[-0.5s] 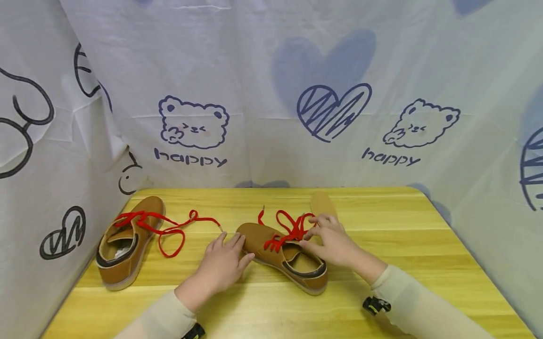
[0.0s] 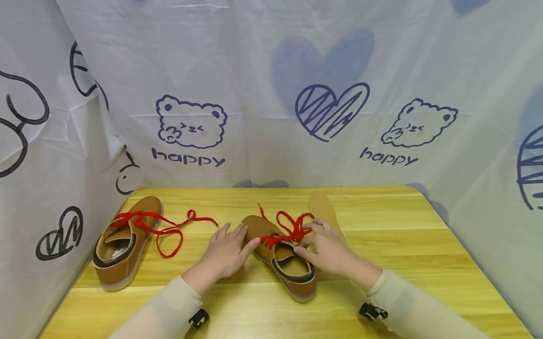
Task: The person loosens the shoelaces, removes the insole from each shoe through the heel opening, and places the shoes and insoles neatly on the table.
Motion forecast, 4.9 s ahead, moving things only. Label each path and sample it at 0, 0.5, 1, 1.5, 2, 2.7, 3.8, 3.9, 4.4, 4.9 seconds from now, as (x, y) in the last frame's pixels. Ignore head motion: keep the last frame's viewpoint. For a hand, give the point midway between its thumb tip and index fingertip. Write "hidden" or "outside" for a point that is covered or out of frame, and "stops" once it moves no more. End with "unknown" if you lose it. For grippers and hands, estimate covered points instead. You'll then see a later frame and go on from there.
brown shoe with red laces: (280, 256) (279, 254) (278, 254) (278, 253) (277, 251) (276, 251) (277, 248) stops
left hand: (253, 230) (259, 218) (260, 225) (262, 237) (263, 233) (264, 237) (262, 228) (262, 227) (250, 224) (251, 228)
right hand: (295, 247) (291, 249) (291, 245) (287, 247) (286, 247) (286, 246) (288, 233) (286, 231) (296, 224) (295, 226)

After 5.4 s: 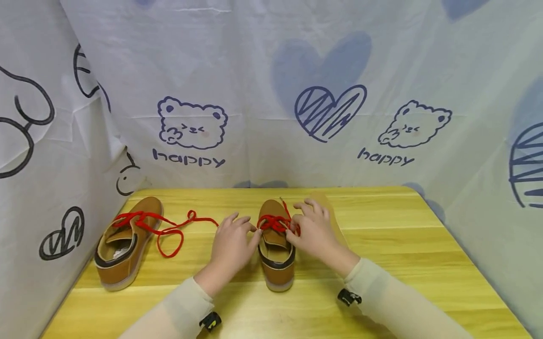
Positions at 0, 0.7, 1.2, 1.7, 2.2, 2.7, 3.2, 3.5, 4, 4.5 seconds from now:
left hand: (258, 227) (265, 199) (266, 205) (262, 212) (264, 204) (259, 208) (248, 215) (247, 219) (255, 218) (247, 228)
right hand: (290, 230) (290, 239) (290, 241) (295, 236) (299, 242) (302, 238) (301, 232) (301, 229) (310, 233) (305, 228)

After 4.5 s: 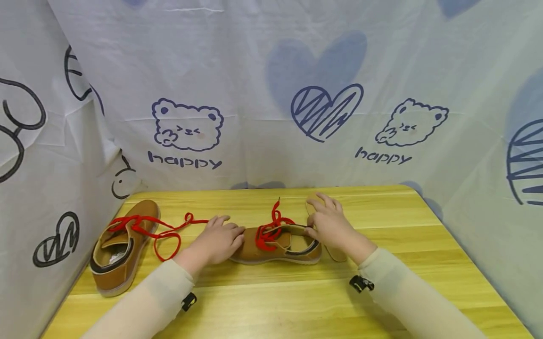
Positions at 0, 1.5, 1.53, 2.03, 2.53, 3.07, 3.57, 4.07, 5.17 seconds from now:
tan insole: hidden hidden hidden (294, 238) (302, 235) (310, 232) (314, 232) (319, 230) (345, 223)
left hand: (245, 229) (251, 240) stops
right hand: (303, 229) (294, 233) (294, 233) (289, 223) unknown

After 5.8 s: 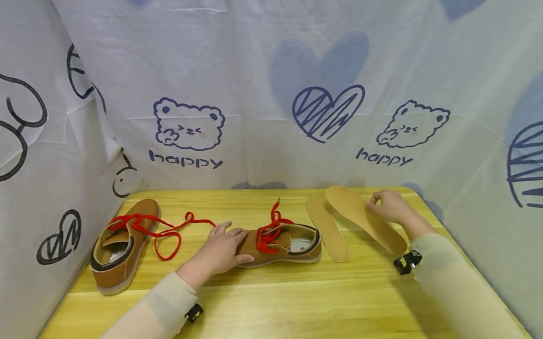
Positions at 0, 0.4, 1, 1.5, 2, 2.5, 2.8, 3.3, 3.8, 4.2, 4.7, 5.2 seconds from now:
tan insole: (367, 218) (367, 220) (371, 223) stops

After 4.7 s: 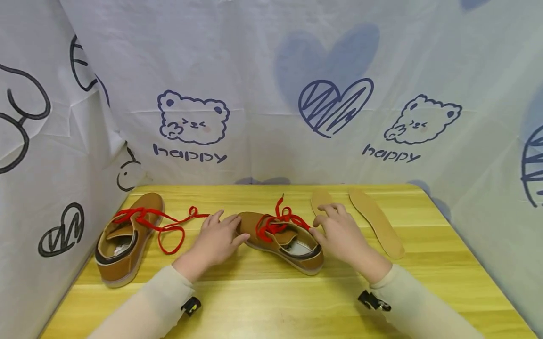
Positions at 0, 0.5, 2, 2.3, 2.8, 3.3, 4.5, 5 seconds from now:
left hand: (246, 224) (251, 226) (262, 227) (259, 224) (256, 223) (254, 225) (285, 218) (287, 226)
right hand: (309, 228) (302, 231) (289, 234) (285, 236) (281, 236) (288, 236) (317, 238) (327, 238)

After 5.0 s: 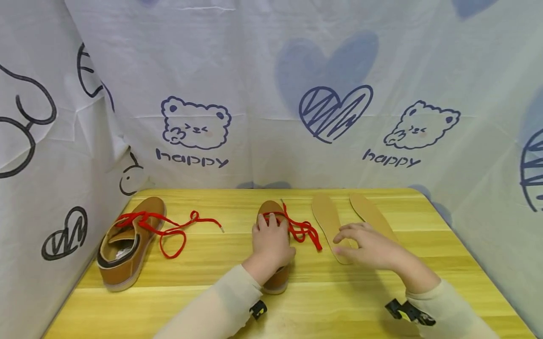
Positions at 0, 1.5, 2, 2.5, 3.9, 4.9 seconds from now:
brown shoe with red laces: (273, 247) (245, 247) (233, 247) (221, 246) (192, 245) (182, 244)
left hand: (288, 230) (258, 230) (247, 229) (235, 227) (208, 228) (199, 228)
right hand: (328, 242) (354, 240) (361, 240) (369, 239) (392, 224) (411, 213)

